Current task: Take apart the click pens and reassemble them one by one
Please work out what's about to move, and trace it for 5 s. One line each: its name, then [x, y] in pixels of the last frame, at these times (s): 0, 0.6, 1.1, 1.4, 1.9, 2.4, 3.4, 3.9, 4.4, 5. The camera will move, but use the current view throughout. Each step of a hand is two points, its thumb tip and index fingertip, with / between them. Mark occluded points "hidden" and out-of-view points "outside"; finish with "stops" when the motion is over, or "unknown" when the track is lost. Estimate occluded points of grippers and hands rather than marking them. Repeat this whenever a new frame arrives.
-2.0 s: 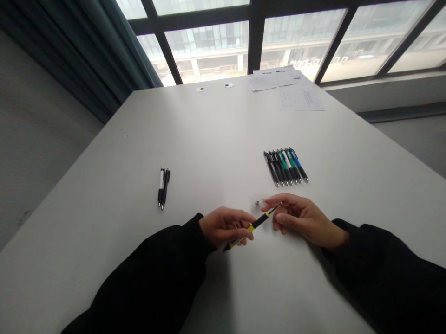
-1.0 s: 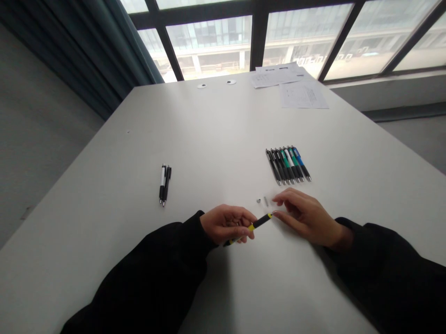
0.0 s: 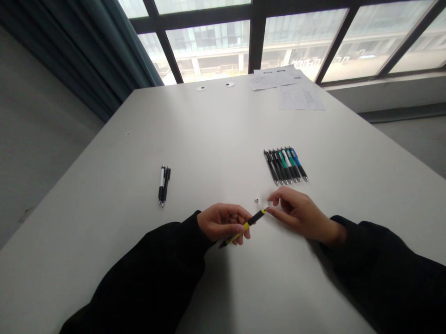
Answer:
silver pen tip cone: [256, 200] [256, 200] [256, 200] [256, 200] [260, 201] [263, 201] [262, 213] [263, 213] [264, 212] hidden
small pen spring: [269, 204] [275, 203] [273, 209] [270, 214] hidden hidden hidden hidden hidden hidden
left hand: [246, 232]/[253, 224] [249, 235]/[254, 226] [249, 235]/[253, 224] [250, 235]/[254, 226] [240, 222]/[249, 218] [243, 228]/[247, 222] [244, 233]/[248, 228] [244, 233]/[248, 229] [246, 232]/[247, 228] [248, 238]/[249, 223]
right hand: [269, 211]/[271, 206] [281, 204]/[280, 202] [278, 209]/[277, 205] [273, 218]/[271, 215] [260, 214]/[254, 196] [267, 203]/[262, 198] [263, 217]/[262, 218] [262, 219]/[267, 220] [263, 210]/[263, 217] [259, 211]/[276, 228]

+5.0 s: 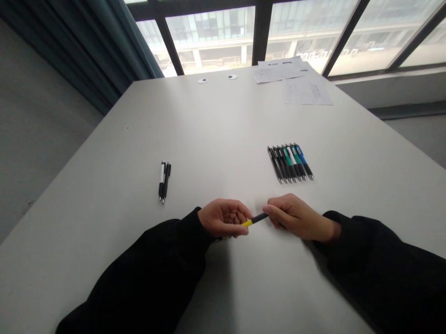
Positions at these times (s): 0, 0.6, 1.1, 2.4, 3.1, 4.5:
yellow click pen with black grip: [246, 225] [240, 206] [240, 203] [239, 195] [261, 161] [253, 167]
left hand: [251, 237]/[252, 221] [239, 214]/[237, 205] [238, 204]/[230, 173] [244, 199]/[236, 165] [239, 189]/[232, 184] [176, 192]/[174, 194]
right hand: [263, 209]/[279, 227] [262, 200]/[278, 225] [257, 231]/[261, 241] [252, 238]/[262, 241] [271, 186]/[278, 195] [266, 191]/[283, 200]

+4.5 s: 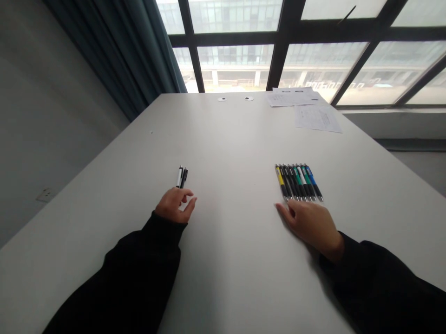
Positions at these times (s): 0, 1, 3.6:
black click pen: [184, 178] [183, 188] hidden
left hand: [196, 196]/[193, 198] [183, 194]/[179, 192] unknown

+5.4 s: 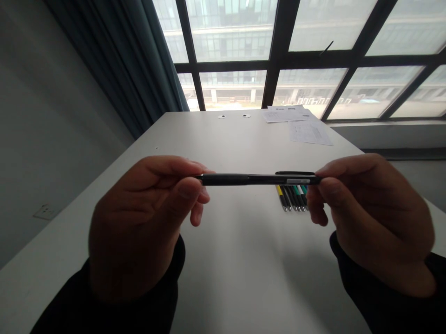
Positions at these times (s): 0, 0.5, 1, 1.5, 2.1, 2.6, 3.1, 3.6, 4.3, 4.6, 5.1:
black click pen: [258, 179] [235, 201] [259, 212] [256, 217] [255, 231] [254, 214] [255, 215] [253, 218] [235, 216] [238, 215] [207, 217]
silver pen tip cone: hidden [258, 192] [272, 211] [268, 215] [270, 214] [271, 213] hidden hidden hidden [257, 228] [256, 233]
small pen spring: hidden hidden hidden hidden hidden hidden hidden hidden [254, 207] [258, 206] [265, 212]
thin ink refill: hidden hidden hidden hidden hidden hidden hidden hidden [250, 207] [254, 207] [258, 213]
right hand: [319, 183]/[324, 183] [258, 256]/[262, 241] [274, 216]/[273, 222] [272, 225]/[267, 221] [283, 235]/[256, 227] [271, 226]/[268, 210] [272, 227]/[268, 220] [278, 220]/[268, 228] [266, 225]/[264, 226] [261, 232]/[261, 236] [264, 233]/[257, 215]

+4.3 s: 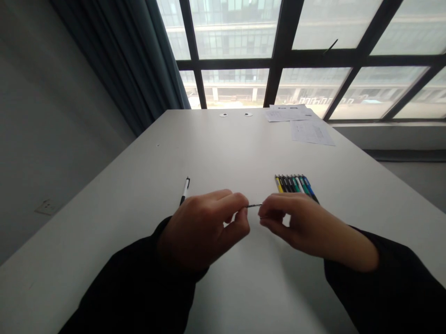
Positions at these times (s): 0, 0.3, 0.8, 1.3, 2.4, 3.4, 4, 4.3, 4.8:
black click pen: [236, 214] [239, 213] [207, 215] [174, 216] [178, 212] [179, 209] [172, 210] stops
small pen spring: [255, 205] [259, 205] [266, 211] [268, 225] [277, 239] [280, 248] [268, 238] hidden hidden
thin ink refill: [252, 206] [255, 206] [259, 212] [259, 224] [264, 234] [265, 238] [250, 220] stops
left hand: [241, 211]/[245, 216] [247, 211]/[250, 215] [252, 217]/[239, 227] [255, 228]/[235, 236] [258, 237]/[241, 240] [261, 240]/[231, 243] [249, 223]/[227, 229] stops
right hand: [267, 224]/[265, 225] [262, 231]/[261, 235] [265, 231]/[258, 214] [280, 242]/[276, 231] [290, 261]/[283, 245] [303, 286]/[284, 248] [273, 248]/[266, 231] [269, 244]/[263, 230] [270, 244]/[263, 232]

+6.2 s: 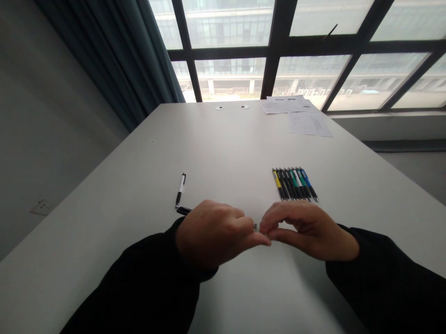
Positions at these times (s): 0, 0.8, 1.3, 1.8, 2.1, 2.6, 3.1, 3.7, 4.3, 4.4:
black click pen: [183, 211] [232, 233] [243, 246] stops
left hand: [267, 242]/[237, 239] [243, 210]/[247, 206] [251, 222]/[245, 220] [251, 226]/[241, 217] [250, 209]/[238, 211] [250, 221]/[240, 215] [238, 220]/[220, 212] [252, 236]/[228, 221] [246, 237]/[227, 219] [247, 235]/[227, 218]
right hand: [273, 239]/[265, 232] [277, 219]/[291, 227] [274, 223]/[284, 230] [279, 218]/[291, 228] [283, 213]/[288, 224] stops

